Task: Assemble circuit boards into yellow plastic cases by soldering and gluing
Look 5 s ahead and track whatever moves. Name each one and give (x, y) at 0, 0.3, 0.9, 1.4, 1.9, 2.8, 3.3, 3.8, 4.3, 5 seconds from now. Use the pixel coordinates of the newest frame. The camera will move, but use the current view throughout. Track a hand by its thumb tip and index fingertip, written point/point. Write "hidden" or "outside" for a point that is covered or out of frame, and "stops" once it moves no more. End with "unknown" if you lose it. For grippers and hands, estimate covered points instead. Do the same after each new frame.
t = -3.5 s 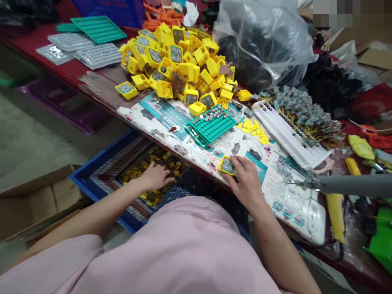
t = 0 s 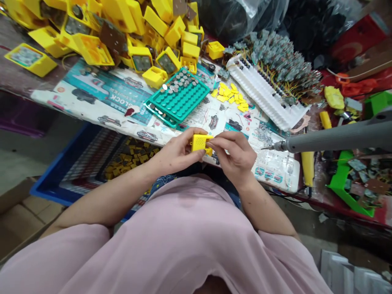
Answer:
yellow plastic case: (202, 144) (203, 144) (198, 142) (169, 129) (170, 131) (201, 140) (202, 142) (203, 146) (198, 135) (186, 133)
left hand: (205, 153)/(206, 136) (209, 152)/(207, 138) (204, 151)/(202, 135) (174, 137)/(173, 121) (178, 131)/(177, 125) (206, 148)/(204, 133) (206, 150)/(204, 135) (209, 153)/(207, 140) (206, 145)/(201, 129) (192, 138)/(189, 124)
right hand: (211, 143)/(206, 144) (212, 143)/(207, 140) (208, 144)/(205, 141) (179, 89)/(176, 92) (187, 97)/(185, 98) (213, 142)/(205, 140) (212, 145)/(205, 142) (211, 145)/(208, 144) (214, 131)/(205, 124) (196, 143)/(195, 134)

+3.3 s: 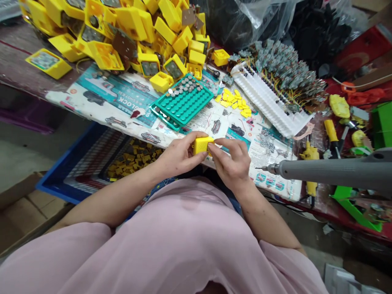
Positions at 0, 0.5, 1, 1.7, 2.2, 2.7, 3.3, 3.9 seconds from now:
yellow plastic case: (203, 145) (205, 149) (200, 139) (188, 137) (192, 136) (200, 143) (203, 150) (203, 149)
left hand: (207, 154)/(206, 138) (210, 157)/(208, 143) (207, 149)/(203, 133) (193, 142)/(192, 128) (195, 137)/(190, 128) (199, 152)/(200, 131) (205, 156)/(205, 133) (204, 156)/(204, 132)
right hand: (213, 149)/(206, 146) (213, 149)/(209, 148) (215, 135)/(207, 128) (197, 147)/(197, 137) (202, 148)/(204, 134) (210, 151)/(206, 141) (207, 157)/(205, 150) (207, 157)/(204, 144)

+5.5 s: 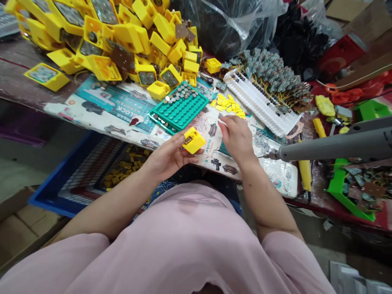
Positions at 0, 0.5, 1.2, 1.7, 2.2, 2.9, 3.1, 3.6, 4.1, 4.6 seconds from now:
yellow plastic case: (194, 140) (195, 143) (200, 144) (210, 152) (214, 152) (215, 156) (220, 159) (218, 164) (221, 160) (222, 152)
grey electric screwdriver: (338, 146) (338, 146) (338, 146) (338, 146) (338, 146) (338, 146) (338, 146) (338, 146) (375, 137) outside
small yellow battery cover: hidden hidden (219, 139) (209, 144) (212, 147) (212, 151) (219, 153) (218, 159) (221, 156) hidden
left hand: (191, 138)/(196, 134) (190, 137)/(198, 139) (194, 138)/(204, 138) (210, 147)/(214, 143) (209, 151)/(217, 143) (220, 152)/(220, 149) (226, 155)/(228, 158) (228, 160)/(222, 161) (225, 163)/(227, 152) (246, 144)/(248, 130)
right hand: (219, 122)/(215, 120) (218, 102)/(215, 108) (219, 133)/(219, 130) (213, 149)/(209, 151) (205, 155)/(208, 133) (230, 154)/(219, 146) (221, 158)/(214, 143) (211, 163)/(210, 147) unknown

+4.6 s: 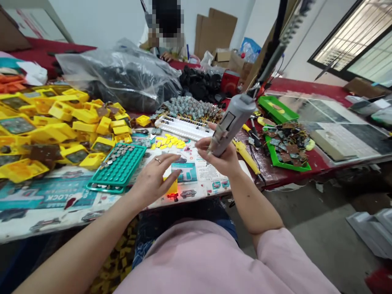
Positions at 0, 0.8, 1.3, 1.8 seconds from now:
grey electric screwdriver: (232, 124) (237, 110) (241, 109) (231, 104)
left hand: (179, 170)/(181, 157) (237, 138)/(236, 123) (188, 154)/(190, 157) (196, 150)/(198, 151)
right hand: (197, 153)/(205, 143) (200, 160)/(206, 141) (206, 126)/(213, 109) (198, 119)/(201, 106)

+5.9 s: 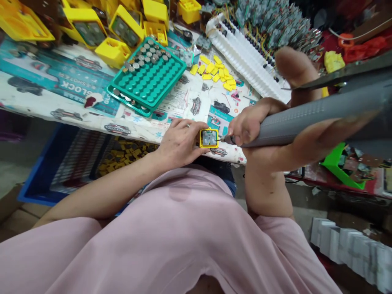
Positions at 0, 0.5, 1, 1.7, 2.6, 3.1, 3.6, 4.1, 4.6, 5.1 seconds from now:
yellow plastic case: (209, 138) (209, 138) (210, 138) (210, 138) (215, 143) (215, 143) (211, 140) (205, 142) (207, 143) (209, 143)
grey electric screwdriver: hidden hidden (311, 123) (322, 106) (340, 99) (349, 98) (320, 119) stops
small grey circuit board: (209, 138) (209, 137) (210, 137) (211, 137) (209, 137) (208, 137) (210, 139) (204, 141) (202, 137) (197, 148)
left hand: (207, 147)/(206, 128) (208, 148)/(206, 129) (208, 146)/(207, 127) (209, 147)/(209, 126) (226, 132)/(222, 128) (214, 115)/(217, 113) (209, 143)/(207, 134) (212, 137)/(203, 137) (203, 133)/(199, 134) (198, 146)/(203, 144)

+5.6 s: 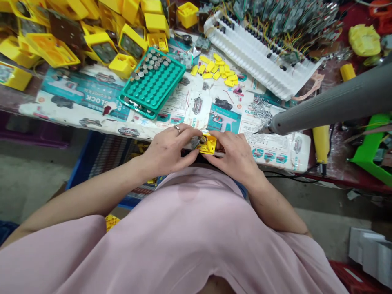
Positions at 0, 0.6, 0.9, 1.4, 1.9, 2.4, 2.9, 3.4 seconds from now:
small grey circuit board: (195, 143) (189, 149) (186, 144) (184, 142) (193, 142) (191, 134) hidden hidden
small round black speaker: (203, 140) (209, 132) (209, 133) (209, 135) (209, 134) (207, 133) (209, 132) (204, 124)
left hand: (196, 148)/(200, 136) (189, 150)/(196, 143) (186, 149)/(194, 139) (189, 144)/(193, 138) (201, 141)/(199, 137) (202, 135)/(203, 132) (203, 133)/(202, 136) (203, 127)/(202, 123)
right hand: (203, 151)/(207, 133) (198, 148)/(215, 122) (195, 155)/(212, 127) (196, 154)/(208, 127) (196, 145)/(209, 128) (194, 145)/(210, 128) (195, 142)/(211, 128) (193, 145)/(211, 128)

